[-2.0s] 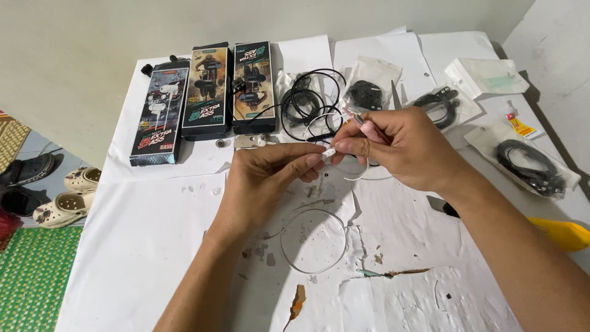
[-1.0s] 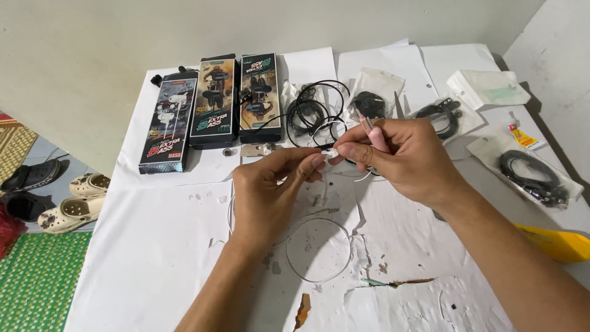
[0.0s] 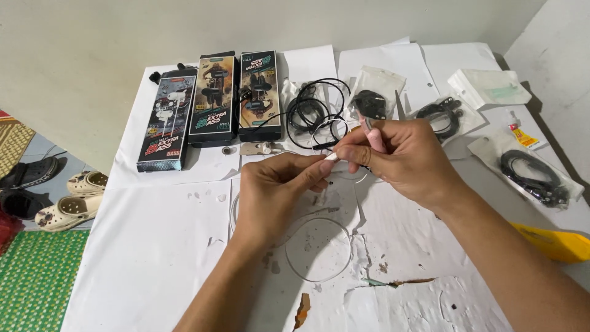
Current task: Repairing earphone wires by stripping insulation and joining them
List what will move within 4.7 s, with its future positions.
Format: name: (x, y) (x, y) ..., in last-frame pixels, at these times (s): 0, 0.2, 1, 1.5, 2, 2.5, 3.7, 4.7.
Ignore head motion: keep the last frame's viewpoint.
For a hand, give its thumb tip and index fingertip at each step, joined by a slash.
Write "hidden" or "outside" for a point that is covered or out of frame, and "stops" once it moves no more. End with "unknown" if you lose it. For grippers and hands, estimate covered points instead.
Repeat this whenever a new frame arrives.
white wired earphones: (331, 158) (333, 160) (327, 162) (328, 164) (322, 165) (323, 164) (325, 174) (324, 171)
pink craft knife: (375, 139) (376, 140) (368, 147) (370, 148) (357, 163) (360, 161) (357, 169) (357, 167)
left hand: (328, 167)/(329, 163) (332, 169)/(332, 166) (319, 171)/(325, 161) (327, 171)/(329, 169) (318, 171)/(325, 162) (319, 171)/(321, 165) (326, 179)/(325, 181) (319, 174)/(321, 183)
right hand: (340, 151)/(336, 146) (342, 152)/(338, 146) (337, 162)/(332, 152) (338, 160)/(332, 154) (344, 157)/(325, 154) (339, 160)/(332, 158) (333, 172)/(338, 171) (334, 175)/(350, 182)

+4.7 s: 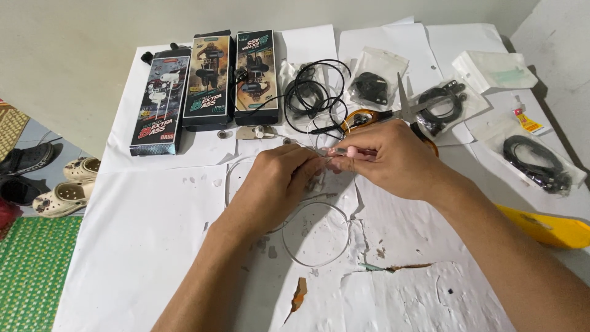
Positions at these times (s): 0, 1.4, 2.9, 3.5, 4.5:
white wired earphones: (323, 157) (325, 162) (327, 148) (318, 141) (300, 129)
pink craft knife: (357, 153) (361, 160) (370, 176) (332, 155) (350, 181)
left hand: (318, 160)/(320, 170) (320, 156)/(319, 161) (320, 155)/(323, 145) (315, 149)/(320, 147) (291, 131)/(295, 131)
right hand: (333, 161)/(349, 168) (328, 159)/(335, 172) (362, 183)/(355, 154) (337, 171)/(327, 134) (337, 187)/(331, 170)

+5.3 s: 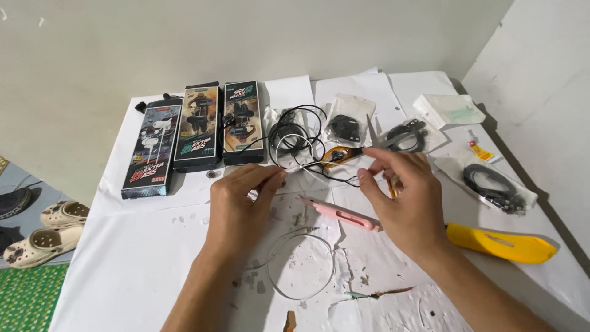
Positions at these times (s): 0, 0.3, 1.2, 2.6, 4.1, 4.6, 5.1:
white wired earphones: (289, 170) (315, 190) (318, 192) (321, 200) (313, 193) (318, 193) (319, 193)
small yellow glue tube: (481, 152) (481, 152) (481, 152) (481, 152) (432, 139) (354, 176) (355, 180)
left hand: (281, 174)/(285, 174) (306, 195)/(309, 191) (310, 203)/(312, 186) (314, 204)/(322, 203) (307, 197)/(307, 191) (313, 198)/(311, 192) (315, 198)/(314, 193)
right hand: (362, 175)/(365, 153) (325, 197)/(319, 183) (344, 180)/(335, 183) (334, 197)/(328, 203) (417, 152)/(403, 137) (340, 181)/(330, 175) (340, 183)/(331, 179)

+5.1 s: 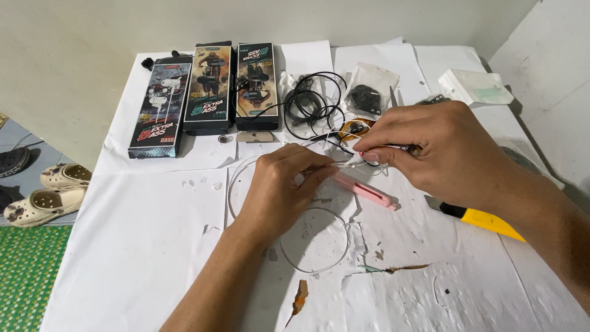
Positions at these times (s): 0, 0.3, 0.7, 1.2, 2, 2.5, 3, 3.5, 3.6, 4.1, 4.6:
white wired earphones: (338, 164) (339, 164) (338, 165) (339, 166) (340, 164) (335, 161) (329, 158) stops
small yellow glue tube: (383, 150) (384, 152) (388, 152) (391, 152) (390, 151) (487, 97) (514, 139) (484, 127) (481, 126) (482, 128) (484, 131)
orange-handled scissors: (359, 127) (359, 127) (359, 127) (359, 127) (359, 127) (359, 127) (359, 127) (359, 127) (359, 127) (359, 127) (390, 126)
left hand: (334, 169)/(333, 164) (335, 169)/(333, 164) (334, 170)/(334, 163) (335, 170)/(334, 165) (333, 168)/(333, 164) (329, 165)/(330, 158) (325, 160)/(326, 154) stops
right hand: (365, 153)/(356, 148) (364, 155)/(357, 155) (372, 153)/(361, 154) (388, 148)/(363, 153) (384, 150)/(372, 150) (446, 99)/(454, 84) (505, 127)/(508, 122) (498, 120)/(501, 120) (495, 118)/(498, 121) (412, 143)/(420, 143) (381, 134)/(392, 113)

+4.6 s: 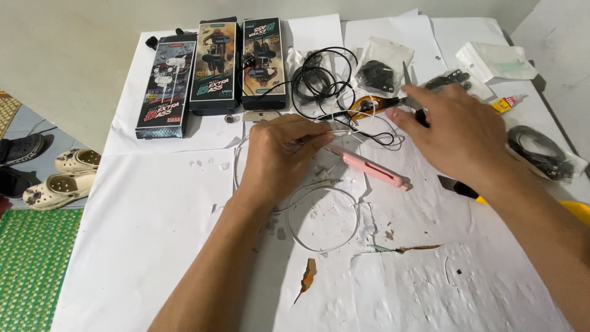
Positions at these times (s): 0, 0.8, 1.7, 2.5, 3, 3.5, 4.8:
white wired earphones: (336, 133) (332, 130) (325, 129) (328, 128) (328, 129) (328, 132) (330, 126)
pink craft knife: (372, 170) (372, 170) (438, 150) (368, 132) (354, 138) (347, 140) (359, 141)
orange-handled scissors: (402, 100) (416, 126) (421, 123) stops
left hand: (329, 136)/(331, 129) (325, 132)/(328, 126) (317, 131)/(320, 124) (322, 132)/(323, 130) (325, 133)/(322, 135) (329, 136)/(325, 135) (324, 131)/(324, 129)
right hand: (391, 111)/(404, 89) (385, 133)/(415, 118) (442, 158)/(438, 153) (374, 143)/(358, 118) (352, 143)/(339, 119) (345, 147)/(336, 124) (361, 136)/(354, 164)

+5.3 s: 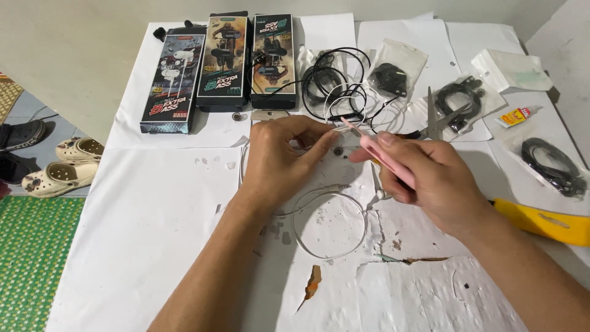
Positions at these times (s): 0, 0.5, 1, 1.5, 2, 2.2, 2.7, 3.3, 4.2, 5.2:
pink craft knife: (383, 158) (392, 164) (382, 168) (367, 145) (367, 145) (366, 145) (368, 146) (392, 152) (396, 145) (389, 146)
right hand: (386, 138)/(357, 159) (392, 144)/(365, 168) (390, 154)/(362, 164) (373, 147)/(366, 144) (368, 149)/(364, 144) (368, 150)/(364, 146) (375, 145)/(366, 153) (394, 137)/(374, 160) (396, 135)/(387, 165) (391, 142)/(366, 155)

